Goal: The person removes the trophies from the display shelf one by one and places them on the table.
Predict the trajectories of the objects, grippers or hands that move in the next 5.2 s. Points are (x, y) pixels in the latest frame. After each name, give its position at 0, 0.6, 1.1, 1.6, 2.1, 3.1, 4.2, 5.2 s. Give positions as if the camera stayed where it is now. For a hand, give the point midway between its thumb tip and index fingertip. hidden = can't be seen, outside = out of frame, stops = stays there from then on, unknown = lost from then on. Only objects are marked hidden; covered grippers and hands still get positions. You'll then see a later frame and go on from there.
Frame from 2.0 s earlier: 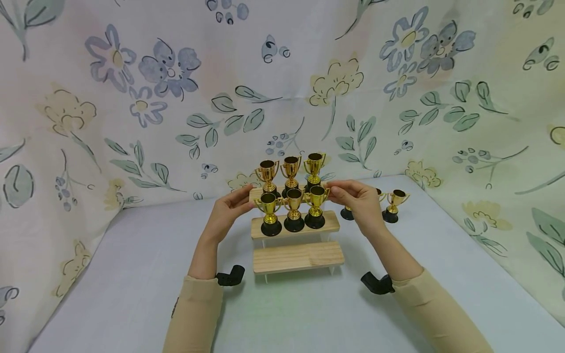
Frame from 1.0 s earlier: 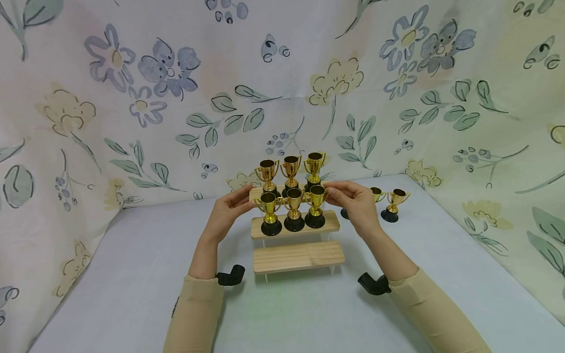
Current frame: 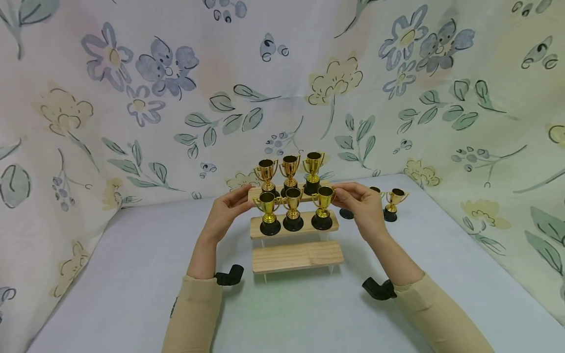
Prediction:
small gold trophy: (323, 208) (337, 206) (349, 203) (354, 204) (356, 206) (355, 213) stops
right hand: (335, 188) (351, 187) (366, 185) (371, 187) (372, 190) (366, 199) (366, 202) (369, 195)

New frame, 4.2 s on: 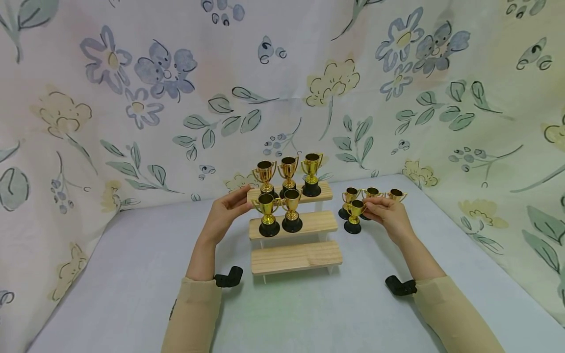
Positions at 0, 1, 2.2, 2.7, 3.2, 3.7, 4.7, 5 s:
right hand: (365, 202) (367, 196) (346, 184) (317, 187) (305, 188) (300, 189) (305, 191) (311, 190)

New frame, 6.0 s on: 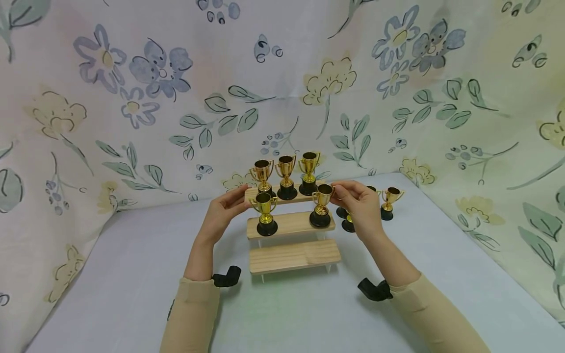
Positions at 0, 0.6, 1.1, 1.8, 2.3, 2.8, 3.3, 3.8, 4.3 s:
small copper-gold trophy: (321, 206) (335, 201) (353, 197) (373, 200) (378, 203) (375, 207) (375, 210) (372, 213) (371, 215)
right hand: (335, 185) (350, 182) (370, 180) (392, 184) (397, 187) (393, 191) (391, 196) (387, 199) (385, 200)

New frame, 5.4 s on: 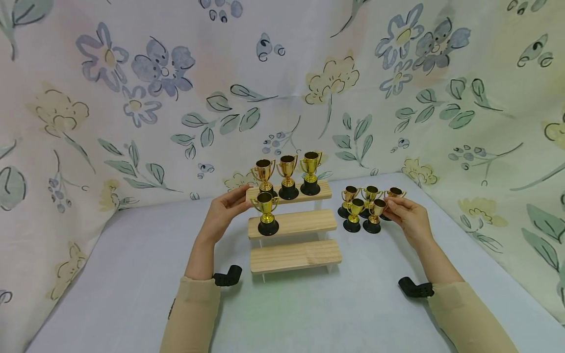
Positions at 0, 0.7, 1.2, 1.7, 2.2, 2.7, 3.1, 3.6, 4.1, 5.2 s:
small gold trophy: (267, 214) (267, 214) (267, 214) (267, 214) (267, 214) (267, 214) (266, 214) (268, 214) (277, 213) (320, 206)
right hand: (388, 201) (396, 186) (371, 177) (328, 183) (291, 194) (276, 196) (274, 198) (276, 198) (286, 197) (332, 188)

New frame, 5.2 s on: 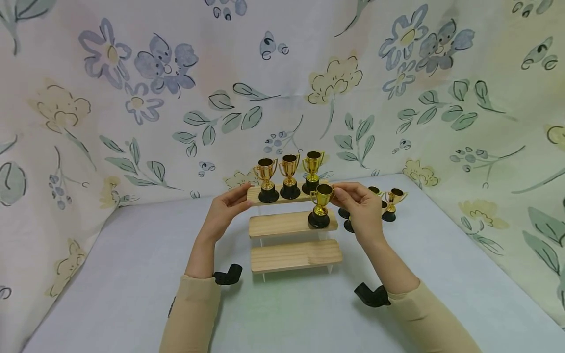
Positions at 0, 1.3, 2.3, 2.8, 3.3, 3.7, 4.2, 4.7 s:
small gold trophy: (321, 206) (387, 190) (413, 193) (408, 201) (405, 205) (402, 210) (399, 215) (398, 216)
right hand: (334, 188) (405, 175) (435, 177) (427, 185) (421, 190) (419, 196) (414, 202) (413, 204)

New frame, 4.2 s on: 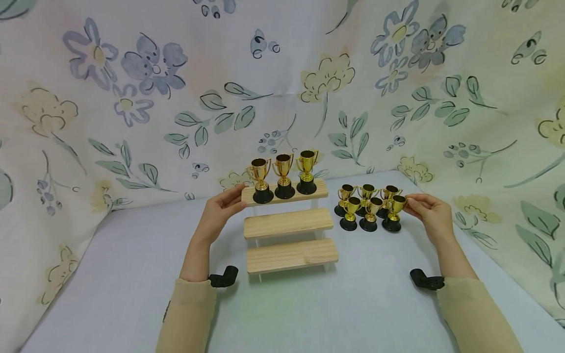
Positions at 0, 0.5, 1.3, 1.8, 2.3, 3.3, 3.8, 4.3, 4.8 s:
right hand: (409, 199) (408, 201) (413, 195) (426, 174) (384, 160) (324, 147) (316, 148) (318, 150) (327, 151)

